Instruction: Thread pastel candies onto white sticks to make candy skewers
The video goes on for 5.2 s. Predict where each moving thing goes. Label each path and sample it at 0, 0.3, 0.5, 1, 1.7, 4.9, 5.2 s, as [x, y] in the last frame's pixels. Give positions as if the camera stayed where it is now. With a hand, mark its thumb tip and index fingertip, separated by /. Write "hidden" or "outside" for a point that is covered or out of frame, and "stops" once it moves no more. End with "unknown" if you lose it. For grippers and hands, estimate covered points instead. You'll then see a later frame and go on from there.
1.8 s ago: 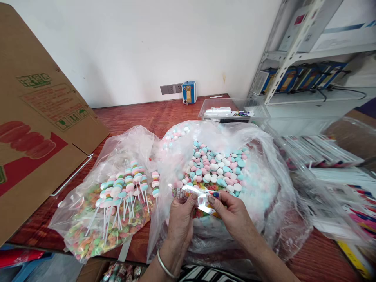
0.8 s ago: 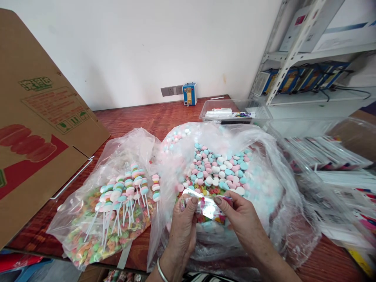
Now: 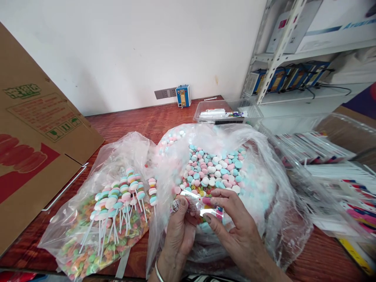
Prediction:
clear printed candy wrapper: [197, 206] [195, 206] [196, 206] [195, 206] [188, 210] [147, 207] [148, 205]
left hand: [186, 197]/[186, 200] [190, 199]/[190, 196] [195, 203]/[196, 205] [193, 202]/[191, 200] [171, 207]/[173, 201] [146, 187]/[147, 187] [146, 185]/[149, 187]
right hand: [210, 211]/[206, 202] [209, 212]/[205, 215] [213, 212]/[209, 217] [202, 215]/[199, 214] [201, 223]/[194, 204] unknown

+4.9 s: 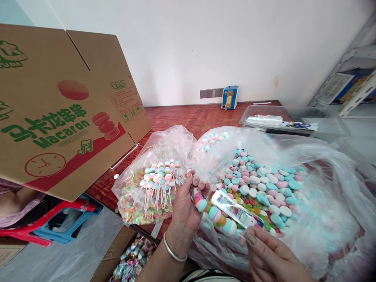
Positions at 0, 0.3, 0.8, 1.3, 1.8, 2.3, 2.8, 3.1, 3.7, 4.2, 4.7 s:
clear printed candy wrapper: [192, 190] [191, 189] [191, 186] [195, 187] [200, 186] [203, 186] [210, 187] [208, 189] [211, 184] stops
pastel candy skewer: hidden [217, 213] [220, 212] [228, 206] [228, 210] [223, 209] [226, 206] [224, 208] [228, 206] stops
left hand: [193, 173]/[193, 173] [192, 172]/[194, 175] [185, 171]/[192, 171] [193, 175]/[197, 176] [197, 176]/[201, 179] [205, 178]/[208, 183] [208, 175]/[214, 178] [212, 177]/[211, 184] [220, 178]/[223, 184] [216, 177]/[217, 178] [208, 174]/[216, 170]

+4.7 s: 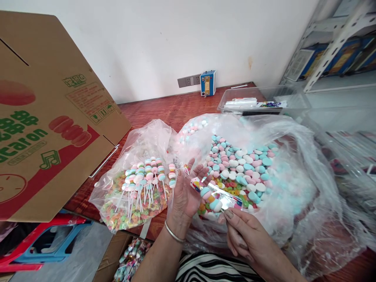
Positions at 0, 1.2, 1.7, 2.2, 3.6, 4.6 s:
clear printed candy wrapper: [189, 177] [194, 177] [192, 174] [193, 178] [197, 176] [199, 174]
pastel candy skewer: [206, 193] [205, 193] [206, 191] [208, 190] [210, 188] [211, 188]
left hand: [184, 167]/[194, 161] [193, 167]/[199, 177] [191, 165]/[194, 169] [198, 167]/[200, 171] [200, 168]/[204, 172] [201, 168]/[207, 171]
right hand: [226, 209]/[221, 224] [222, 208]/[222, 222] [224, 203]/[221, 217] [225, 211]/[222, 207] [227, 202]/[225, 217] [228, 206]/[227, 212]

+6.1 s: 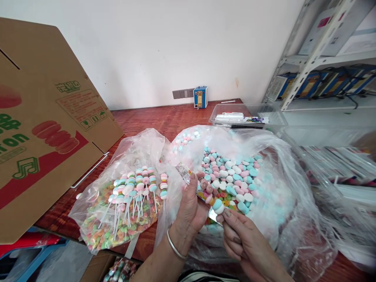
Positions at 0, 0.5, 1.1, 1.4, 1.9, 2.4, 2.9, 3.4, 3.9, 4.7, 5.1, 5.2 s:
pastel candy skewer: [207, 196] [203, 196] [199, 192] stops
left hand: [193, 172]/[201, 174] [201, 176]/[203, 180] [192, 167]/[194, 171] [197, 170]/[197, 177] [199, 172]/[198, 176] [198, 172]/[199, 173] [192, 171]/[195, 173] [186, 166]/[193, 171] [196, 171]/[199, 171] [195, 173]/[198, 170] [188, 169]/[196, 171] [196, 172]/[202, 176]
right hand: [224, 210]/[220, 222] [220, 217]/[217, 217] [222, 221]/[214, 216] [217, 220]/[211, 217] [219, 218]/[212, 210] [219, 217]/[214, 219] [216, 214]/[216, 226] [215, 215]/[216, 230] [218, 216]/[216, 220] [214, 209]/[214, 221] [215, 216]/[211, 218] [214, 212]/[212, 219]

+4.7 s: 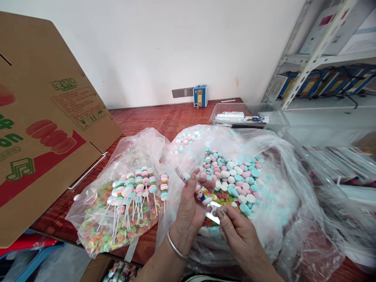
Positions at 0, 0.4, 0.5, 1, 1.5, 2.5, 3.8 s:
clear printed candy wrapper: [194, 186] [193, 187] [196, 188] [198, 189] [208, 177] [200, 181] [206, 201]
pastel candy skewer: [199, 193] [196, 193] [199, 193] [201, 193] [209, 180] [201, 184] [207, 206]
left hand: [197, 174]/[199, 171] [189, 170]/[198, 173] [197, 174]/[204, 178] [204, 175]/[208, 179] [224, 194]/[224, 189] [215, 196]/[215, 191] [218, 218]/[219, 214]
right hand: [216, 212]/[217, 224] [217, 219]/[214, 221] [216, 214]/[214, 222] [216, 215]/[213, 220] [223, 203]/[215, 203] unknown

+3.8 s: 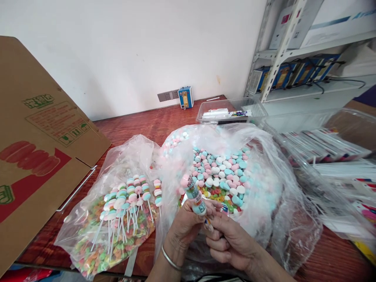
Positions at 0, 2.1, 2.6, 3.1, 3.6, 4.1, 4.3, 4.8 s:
clear printed candy wrapper: [197, 200] hidden hidden [241, 229] [243, 196] [248, 204] [248, 204] [243, 207]
pastel candy skewer: [198, 204] hidden hidden [242, 233] [243, 200] [248, 209] [249, 209] [243, 209]
right hand: [206, 212]/[210, 221] [249, 225]/[241, 222] outside [305, 262]/[287, 255] [308, 251]/[301, 255] [284, 235]/[288, 244] [295, 239]/[295, 247] [259, 213]/[256, 218]

